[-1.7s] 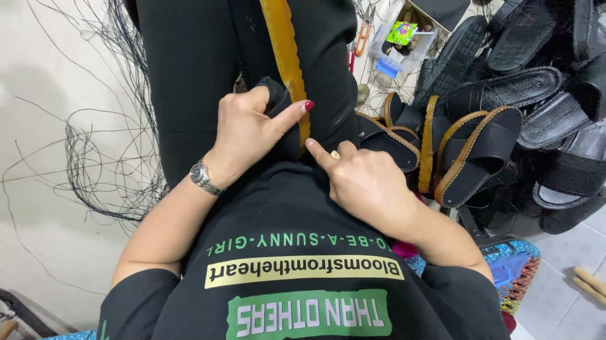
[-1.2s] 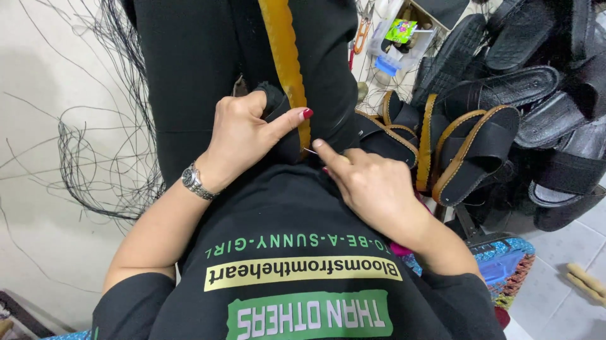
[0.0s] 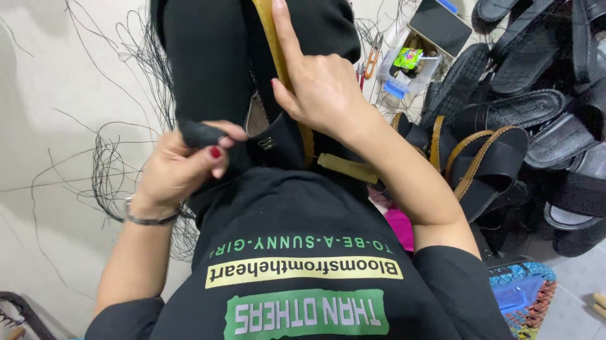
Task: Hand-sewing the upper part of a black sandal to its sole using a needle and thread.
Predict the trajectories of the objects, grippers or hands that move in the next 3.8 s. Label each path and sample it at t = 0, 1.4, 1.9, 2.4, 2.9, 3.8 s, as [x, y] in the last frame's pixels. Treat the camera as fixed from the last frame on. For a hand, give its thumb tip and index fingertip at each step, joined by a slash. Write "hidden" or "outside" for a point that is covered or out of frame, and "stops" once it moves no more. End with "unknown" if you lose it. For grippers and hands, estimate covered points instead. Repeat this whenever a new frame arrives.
black sandal with tan sole: [275, 85] [284, 92] [286, 90] [291, 91] [284, 91] [285, 88]
wooden-handled sewing awl: [345, 167] [339, 168] [343, 161] [334, 164] [319, 155] [350, 183]
black sewing thread: hidden hidden [201, 100] [206, 105] [195, 103] [266, 138]
left hand: [218, 153]/[225, 143] [231, 100]/[233, 92] [275, 132]/[268, 124] [293, 133]/[263, 141] [283, 130]/[252, 140] [259, 149]/[260, 139]
right hand: [280, 75]/[289, 2] [346, 182]/[332, 153] [343, 174]/[319, 149] [339, 174]/[313, 150] [316, 166]/[301, 152] [279, 140]/[274, 137]

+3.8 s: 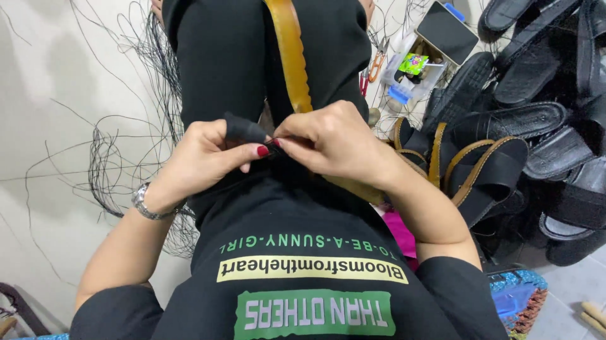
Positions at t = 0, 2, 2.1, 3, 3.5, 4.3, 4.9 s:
black sandal with tan sole: [289, 87] [289, 87] [289, 87] [289, 87] [289, 87] [301, 92] [291, 92]
wooden-handled sewing awl: [355, 189] hidden hidden [350, 164] [353, 162] [343, 168] [330, 171]
black sewing thread: [271, 141] [207, 126] [222, 124] [244, 168] hidden hidden [271, 162]
left hand: [264, 151]/[265, 141] [42, 82]/[39, 74] [93, 95]/[84, 74] [234, 181]/[199, 195] [262, 128]/[257, 103] [271, 148]/[247, 145] [262, 175]/[269, 162]

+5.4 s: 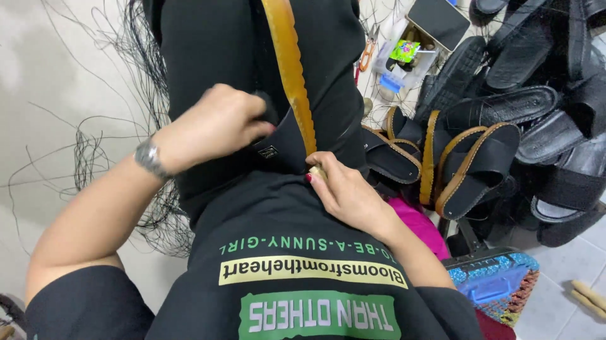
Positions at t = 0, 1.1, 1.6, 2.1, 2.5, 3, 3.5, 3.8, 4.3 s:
wooden-handled sewing awl: [318, 173] [362, 164] [341, 160] [343, 164] [345, 166] [332, 165] [346, 161] [343, 163] [341, 159]
black sewing thread: hidden [248, 102] [234, 110] [225, 130] [223, 145] [220, 164] hidden hidden hidden
left hand: [269, 132]/[247, 128] [236, 115]/[239, 106] [208, 106]/[214, 96] [181, 118]/[165, 122] [242, 175]/[245, 168] [168, 156]/[156, 170] [288, 140]/[253, 139] [293, 135]/[265, 140] [291, 132]/[268, 139]
right hand: [314, 176]/[310, 158] [348, 152]/[341, 130] [343, 147]/[340, 143] [592, 150]/[578, 165] [324, 165]/[326, 162] [317, 161]/[311, 151] [342, 165]/[315, 152] [347, 172]/[319, 145] [336, 170]/[316, 149]

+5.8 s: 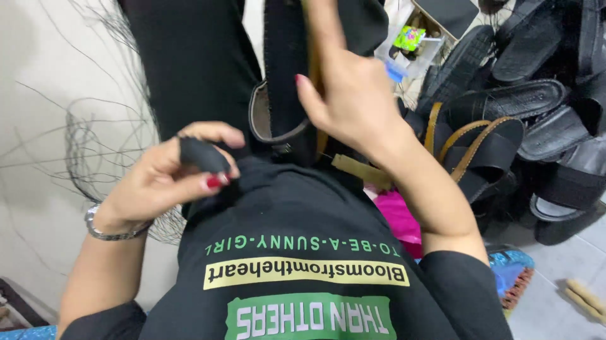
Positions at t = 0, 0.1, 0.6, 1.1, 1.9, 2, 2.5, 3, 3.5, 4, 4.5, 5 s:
black sandal with tan sole: [292, 80] [275, 79] [272, 76] [282, 82] [285, 80] [285, 80] [287, 83] [288, 80] [280, 83] stops
wooden-handled sewing awl: [358, 170] [358, 170] [335, 169] [319, 168] [318, 168] [316, 167] [323, 167] [332, 168] [344, 168] [355, 151] [350, 155] [344, 159]
black sewing thread: hidden hidden [263, 136] [260, 135] [256, 134] hidden hidden hidden [242, 98] [226, 111] [219, 131] [205, 121]
left hand: [217, 186]/[222, 180] [210, 162]/[214, 157] [239, 132]/[235, 127] [256, 149]/[247, 149] [247, 134]/[230, 139] [249, 131]/[232, 138] [255, 147]/[236, 149] [250, 145]/[239, 148] [233, 108]/[235, 101] [199, 109]/[194, 119] [189, 134]/[193, 115] [239, 120]/[258, 124]
right hand: [311, 77]/outside [290, 66]/outside [290, 151]/[292, 140] [319, 177]/[313, 155] [321, 180]/[313, 159] [316, 180]/[310, 160] [323, 178]/[318, 157] [340, 185]/[327, 158] [318, 173]/[318, 171] [341, 131]/[345, 110] [542, 120]/[552, 122] [319, 157]/[321, 160]

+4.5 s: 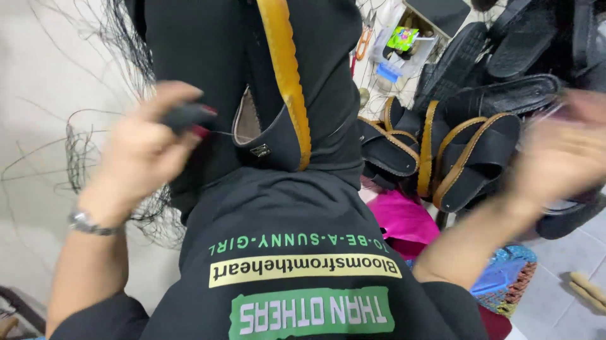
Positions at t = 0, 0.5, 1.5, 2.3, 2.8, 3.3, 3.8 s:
wooden-handled sewing awl: [350, 155] [345, 160] [346, 168] [336, 162] [326, 160] [319, 161] [313, 161]
black sewing thread: [221, 133] [208, 124] [183, 107] [190, 123] [228, 139] [271, 156] hidden
left hand: [192, 137]/[195, 118] [240, 122]/[259, 126] [290, 138]/[247, 142] [297, 144]/[256, 151] [232, 143]/[231, 141] [251, 180]/[262, 163] [262, 130]/[243, 130]
right hand: [543, 117]/[554, 119] [321, 157]/[322, 161] [325, 153]/[329, 161] [338, 170]/[315, 148] [332, 175]/[308, 143] [274, 165]/[266, 142] [313, 170]/[307, 150]

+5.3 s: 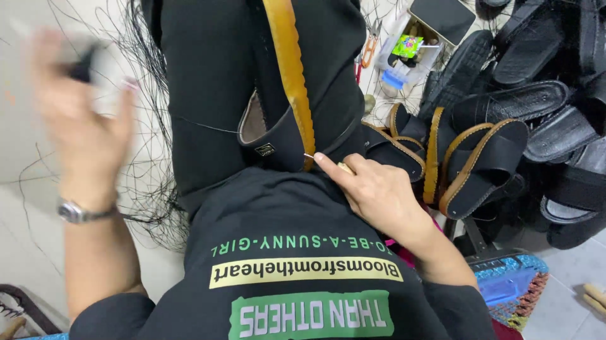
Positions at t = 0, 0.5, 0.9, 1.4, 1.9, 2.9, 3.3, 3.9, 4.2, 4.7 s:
wooden-handled sewing awl: [344, 168] [342, 169] [333, 166] [320, 162] [383, 180] [517, 151] [447, 157] [355, 166] [349, 165] [359, 156]
black sewing thread: [210, 127] [240, 141] [265, 147] [300, 155] [337, 164] [265, 105] [262, 103] hidden hidden hidden
left hand: [126, 81]/[92, 85] [226, 140]/[213, 142] [228, 171]/[235, 163] [248, 130]/[230, 134] [263, 133]/[259, 132] unknown
right hand: [339, 178]/[320, 152] [350, 187]/[324, 150] [328, 171]/[319, 154] [306, 174]/[309, 148] [400, 196]/[384, 179] [502, 135]/[496, 131] [571, 160]/[584, 171] [336, 157]/[336, 161] [329, 157]/[332, 160] [352, 169]/[329, 146]

